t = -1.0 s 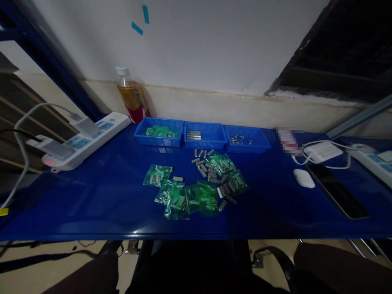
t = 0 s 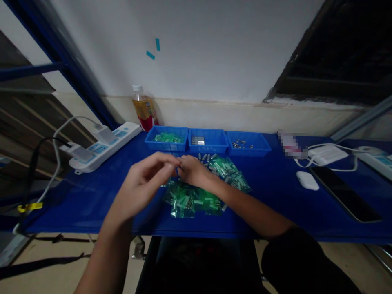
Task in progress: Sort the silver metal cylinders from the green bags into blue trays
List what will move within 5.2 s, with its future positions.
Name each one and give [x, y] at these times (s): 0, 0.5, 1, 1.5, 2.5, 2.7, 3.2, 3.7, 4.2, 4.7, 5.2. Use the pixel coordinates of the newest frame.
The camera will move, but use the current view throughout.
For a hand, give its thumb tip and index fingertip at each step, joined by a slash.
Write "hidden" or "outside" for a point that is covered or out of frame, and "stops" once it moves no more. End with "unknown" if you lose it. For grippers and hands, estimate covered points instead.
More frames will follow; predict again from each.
silver metal cylinder: [184, 180] [184, 180] [184, 180] [184, 180] [183, 180] [183, 180] [195, 176] [208, 171] [204, 165] [222, 141] [203, 140]
small metal piece: hidden [212, 161] [211, 159] [212, 154] [248, 141] [248, 140] [251, 141] hidden hidden hidden hidden
left hand: [174, 161]/[178, 161] [202, 168]/[207, 165] [209, 162]/[212, 161] [209, 153]/[211, 153] [194, 169]/[197, 169] [187, 174]/[189, 172] [187, 171]/[189, 172] [205, 173]/[207, 174] [202, 160]/[202, 154] [207, 189]/[209, 177] [207, 199]/[209, 177]
right hand: [181, 170]/[178, 171] [214, 167]/[215, 159] [212, 164]/[214, 154] [212, 158]/[212, 155] [250, 140]/[250, 143] [250, 140]/[249, 142] [254, 140]/[252, 141] [250, 140]/[248, 141] [203, 169]/[203, 167] [225, 145]/[221, 141] [208, 143]/[203, 144]

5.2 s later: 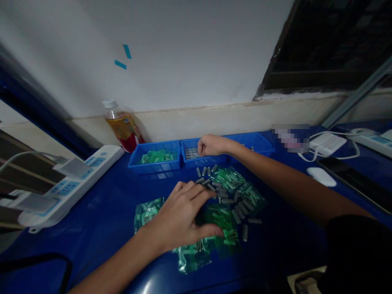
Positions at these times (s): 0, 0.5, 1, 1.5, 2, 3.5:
green bag of metal parts: [223, 227] [216, 210] [208, 189] [206, 181] [205, 181] [162, 148]
left hand: [222, 235]/[216, 199] [209, 208]/[215, 201] [203, 192]/[208, 185] [202, 185]/[205, 179] [201, 187]/[205, 180] [159, 153]/[151, 147]
right hand: [205, 154]/[199, 156] [205, 157]/[201, 158] [202, 160]/[204, 158] [200, 161]/[204, 159] [198, 158]/[206, 161] [214, 184]/[209, 180]

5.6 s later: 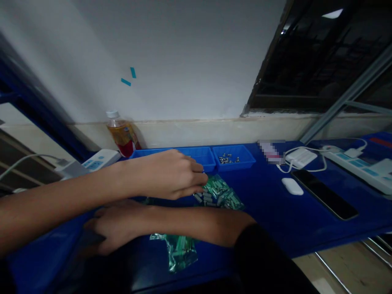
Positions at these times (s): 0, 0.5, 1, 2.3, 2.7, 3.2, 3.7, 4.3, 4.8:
green bag of metal parts: [141, 210] [141, 210] [141, 210] [141, 210] [141, 210] [141, 210] [141, 210] [160, 193] [172, 183]
small metal piece: hidden hidden hidden [166, 178] [173, 179] [187, 188] [233, 154] hidden hidden
black cable: [86, 233] hidden hidden [108, 194] stops
left hand: [203, 190]/[196, 190] [211, 206]/[205, 206] [215, 233]/[214, 233] unknown

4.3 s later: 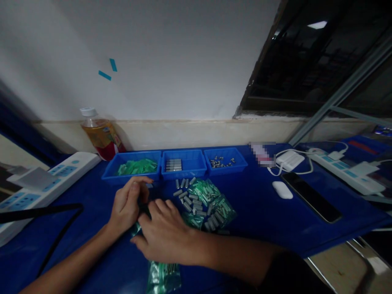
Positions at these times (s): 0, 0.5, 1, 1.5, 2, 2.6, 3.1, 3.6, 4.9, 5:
green bag of metal parts: [143, 208] [157, 193] [162, 192] [164, 188] [167, 164] [134, 166] [134, 166] hidden hidden hidden
green bag of metal parts: [148, 240] [148, 240] [148, 240] [148, 240] [164, 221] [151, 199] [167, 187] [144, 173] [133, 164] [133, 164]
green bag of metal parts: [164, 277] [164, 277] [164, 277] [164, 277] [164, 277] [164, 277] [164, 277] [164, 277] [164, 277] [165, 266]
left hand: [139, 182]/[151, 183] [156, 184]/[158, 181] [163, 192]/[163, 185] [161, 195]/[155, 200] [172, 214]/[174, 202] [162, 202]/[155, 201] [160, 206]/[166, 200] [146, 178]/[144, 182] [148, 178]/[154, 167] [146, 185]/[155, 176]
right hand: [134, 240]/[145, 224] [164, 197]/[162, 194] [172, 188]/[174, 188] [177, 183]/[177, 187] [175, 161]/[179, 168] [167, 183]/[166, 185] [175, 189]/[176, 192] [170, 198]/[165, 196] [158, 232]/[156, 215] [157, 267]/[150, 234]

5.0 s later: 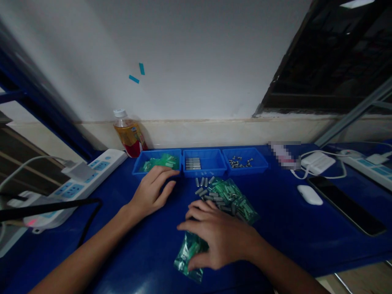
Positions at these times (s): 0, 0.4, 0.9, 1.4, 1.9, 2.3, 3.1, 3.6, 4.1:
green bag of metal parts: [190, 258] [204, 193] [196, 183] [183, 184] [152, 161] [156, 163] [155, 163] [155, 163] hidden
green bag of metal parts: [213, 231] [213, 231] [213, 231] [213, 231] [213, 231] [210, 229] [197, 198] [188, 191] [153, 160]
left hand: [172, 182]/[179, 173] [182, 188]/[189, 186] [183, 194]/[189, 188] [179, 177]/[177, 182] [143, 159]/[145, 158] [145, 161]/[152, 159] [191, 197]/[192, 189] [183, 200]/[190, 200] [154, 163]/[143, 154]
right hand: [186, 258]/[178, 228] [199, 195]/[195, 195] [196, 190]/[197, 195] [200, 199]/[188, 190] [202, 197]/[197, 189] [209, 239]/[199, 214] [191, 218]/[190, 214] [202, 196]/[196, 199] [200, 202]/[193, 199]

